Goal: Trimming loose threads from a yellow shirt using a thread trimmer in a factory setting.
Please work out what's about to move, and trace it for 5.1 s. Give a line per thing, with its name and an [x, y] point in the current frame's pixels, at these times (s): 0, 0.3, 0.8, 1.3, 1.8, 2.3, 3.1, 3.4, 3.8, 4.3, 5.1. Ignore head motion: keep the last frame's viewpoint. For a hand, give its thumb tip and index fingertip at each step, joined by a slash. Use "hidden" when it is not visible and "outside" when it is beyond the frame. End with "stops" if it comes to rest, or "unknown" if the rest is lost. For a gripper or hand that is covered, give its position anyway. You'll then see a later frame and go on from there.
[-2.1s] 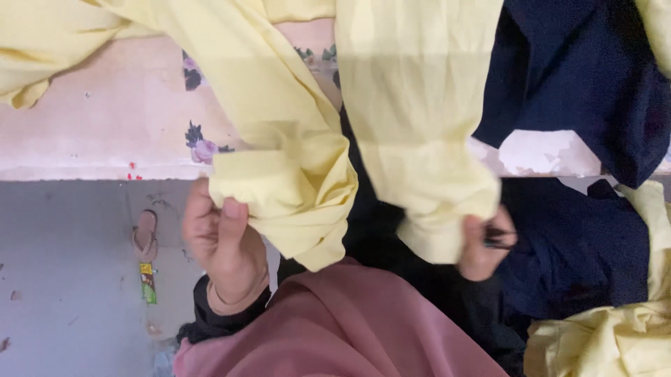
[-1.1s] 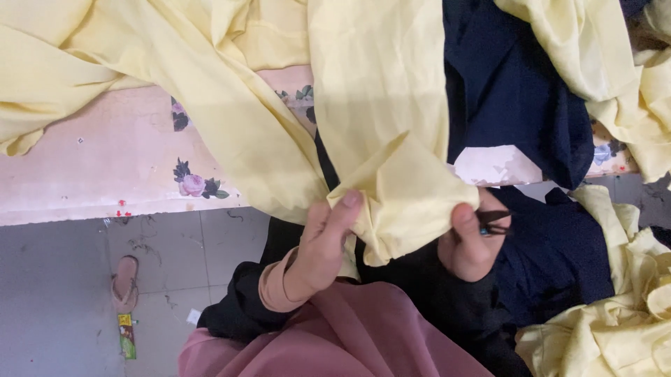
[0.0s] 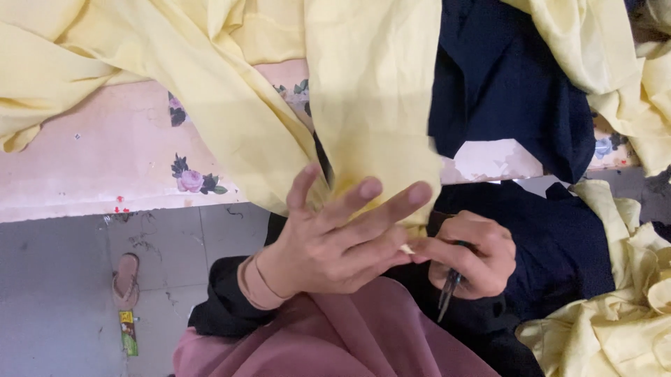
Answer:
yellow shirt: [294, 52] [291, 52] [293, 53] [268, 28] outside outside outside [327, 41] [334, 44] [332, 53] [336, 74]
black thread trimmer: [450, 287] [463, 265] [438, 241] [498, 221] outside outside [545, 50] outside [537, 73] [555, 104] [641, 147]
left hand: [410, 247]/[410, 233] [396, 255]/[367, 278] [400, 243]/[380, 264] [399, 298]/[404, 260] [279, 138]/[246, 120] [277, 114]/[238, 72] unknown
right hand: [435, 248]/[419, 242] [421, 255]/[433, 231] [415, 244]/[423, 234] [491, 232]/[516, 202] outside outside unknown

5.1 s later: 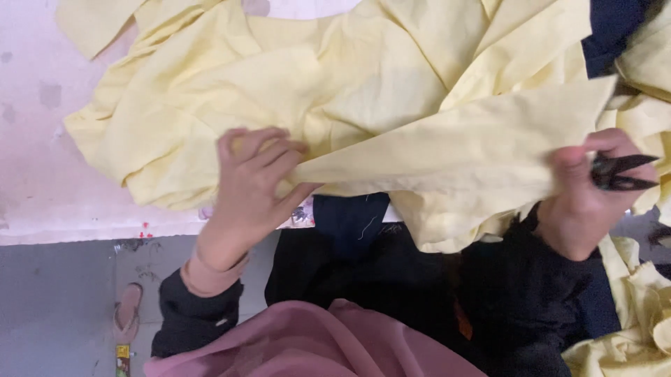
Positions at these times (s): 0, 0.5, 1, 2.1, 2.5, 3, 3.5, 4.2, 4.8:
yellow shirt: [346, 105] [343, 131] [341, 151] [256, 118] [305, 121] [304, 126] [293, 130] [299, 131] [310, 131]
black thread trimmer: [616, 173] [575, 180] [434, 186] [393, 207] [393, 147] [370, 203] [314, 208] [321, 206] [327, 243]
left hand: [320, 180]/[308, 163] [301, 172]/[268, 195] [277, 216]/[264, 193] [295, 221]/[290, 208] [253, 217]/[247, 210] [260, 216]/[252, 229] [275, 227]/[259, 225] [267, 241]/[267, 243] [255, 251]/[271, 261]
right hand: [577, 142]/[587, 145] [534, 140]/[532, 125] [422, 172]/[419, 158] [367, 229]/[352, 197] [373, 142]/[379, 134] [278, 194]/[291, 197] [267, 206]/[269, 209] [281, 234]/[278, 232] [316, 246]/[324, 217]

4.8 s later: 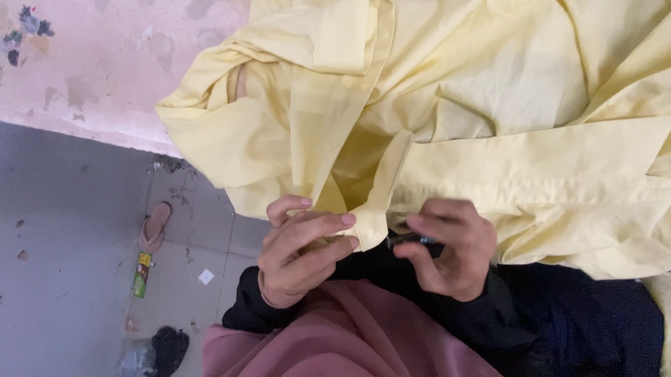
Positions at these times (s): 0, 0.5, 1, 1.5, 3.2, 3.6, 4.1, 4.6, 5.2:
yellow shirt: [440, 115] [447, 120] [446, 120] [452, 121] [512, 119] [513, 113] [538, 85] [479, 113] [476, 116]
black thread trimmer: [414, 241] [418, 233] [428, 238] [419, 258] [447, 157] [537, 153] [475, 200] [423, 239] [405, 227]
left hand: [342, 231]/[354, 245] [354, 233]/[357, 252] [358, 231]/[361, 252] [379, 227]/[376, 221] [382, 252]/[378, 240] [372, 140]/[374, 131] [380, 53]/outside [316, 171]/[323, 145] [318, 175]/[347, 159]
right hand: [400, 240]/[418, 213] [395, 238]/[409, 213] [397, 234]/[400, 216] [385, 220]/[394, 212] [422, 171]/[404, 148] [482, 159]/[490, 134] [464, 218]/[462, 197] [391, 219]/[390, 220] [378, 197]/[375, 203]

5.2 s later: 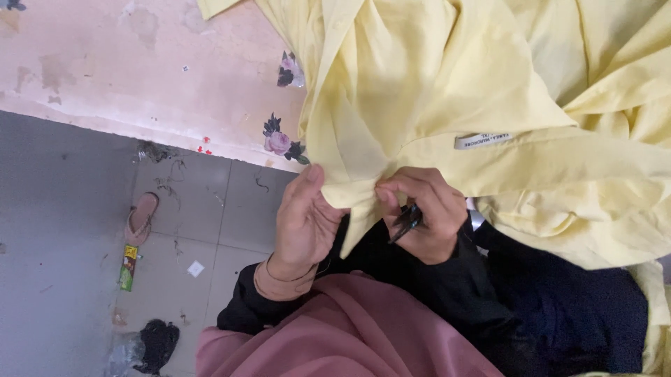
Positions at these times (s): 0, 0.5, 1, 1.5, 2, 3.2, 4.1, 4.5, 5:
yellow shirt: [482, 105] [478, 102] [488, 99] [488, 108] [487, 116] [487, 116] [505, 87] [504, 83] [493, 83]
black thread trimmer: [407, 220] [420, 202] [436, 154] [465, 213] [584, 208] [615, 229] [591, 195] [585, 187] [578, 187]
left hand: [315, 165]/[346, 150] [259, 150]/[263, 137] [336, 192]/[350, 189] [407, 216]/[400, 175] [366, 187]/[358, 149] [357, 200]/[359, 168] [268, 102]/[260, 103] [264, 96]/[259, 96] [243, 106]/[248, 110]
right hand: [379, 189]/[376, 195] [418, 190]/[404, 177] [444, 166]/[438, 136] [429, 204]/[436, 194] [526, 168]/[550, 156] [567, 194]/[581, 191] [589, 161]/[582, 194] [585, 158]/[582, 191] [576, 158]/[577, 192]

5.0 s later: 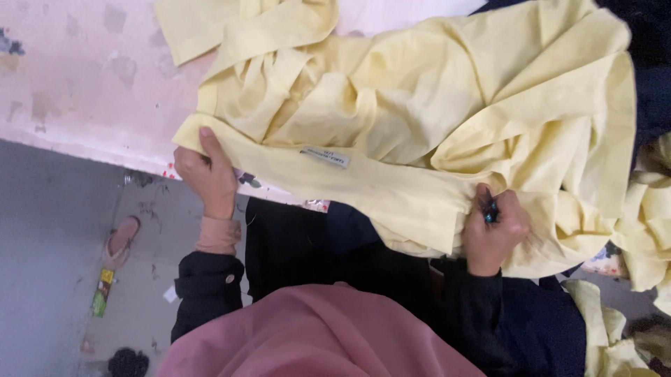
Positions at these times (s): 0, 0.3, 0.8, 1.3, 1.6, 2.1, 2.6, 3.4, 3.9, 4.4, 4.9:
yellow shirt: [409, 120] [405, 119] [410, 113] [435, 82] [419, 39] [406, 46] [384, 38] outside outside outside outside
black thread trimmer: [489, 208] [489, 208] [502, 213] [469, 117] [462, 83] [455, 97] [453, 95] [424, 20] [432, 26] [429, 22] outside
left hand: [202, 136]/[209, 139] [200, 134]/[209, 138] [230, 126]/[168, 107] [369, 72]/[352, 23] [351, 30]/outside [335, 32]/[320, 2] [314, 23]/outside outside outside outside outside
right hand: [484, 184]/[489, 212] [485, 183]/[488, 213] [487, 188]/[506, 183] [454, 102]/[454, 87] [448, 70]/[445, 57] [442, 90]/[441, 67] [439, 101]/[442, 69] [417, 29]/[415, 2] [420, 24]/[420, 12] [418, 21]/[420, 7] outside

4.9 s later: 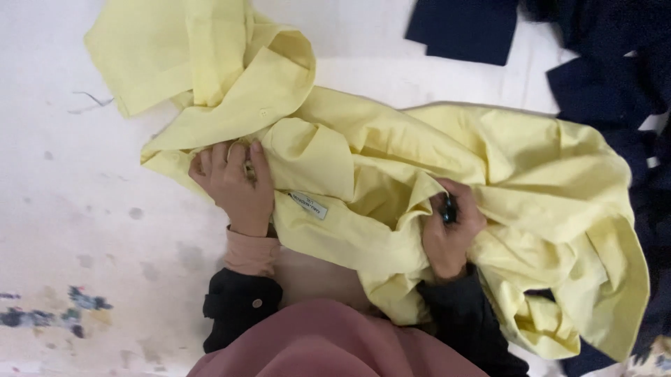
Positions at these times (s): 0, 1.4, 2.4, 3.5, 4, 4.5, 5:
yellow shirt: [393, 178] [274, 164] [297, 176] [311, 187] [332, 182] [324, 253] [311, 310]
black thread trimmer: [448, 207] [386, 206] [396, 199] [391, 211] [399, 206] [385, 266] [403, 317]
left hand: [255, 138]/[254, 162] [168, 136]/[171, 153] [163, 143]/[166, 153] [170, 141]/[171, 150] [181, 141]/[179, 153] [176, 219]/[169, 195] [163, 303]/[93, 305]
right hand: [440, 189]/[438, 180] [388, 200]/[379, 189] [395, 197]/[389, 183] [386, 186]/[385, 188] [391, 185]/[392, 189] [383, 258]/[388, 264] [393, 307]/[398, 315]

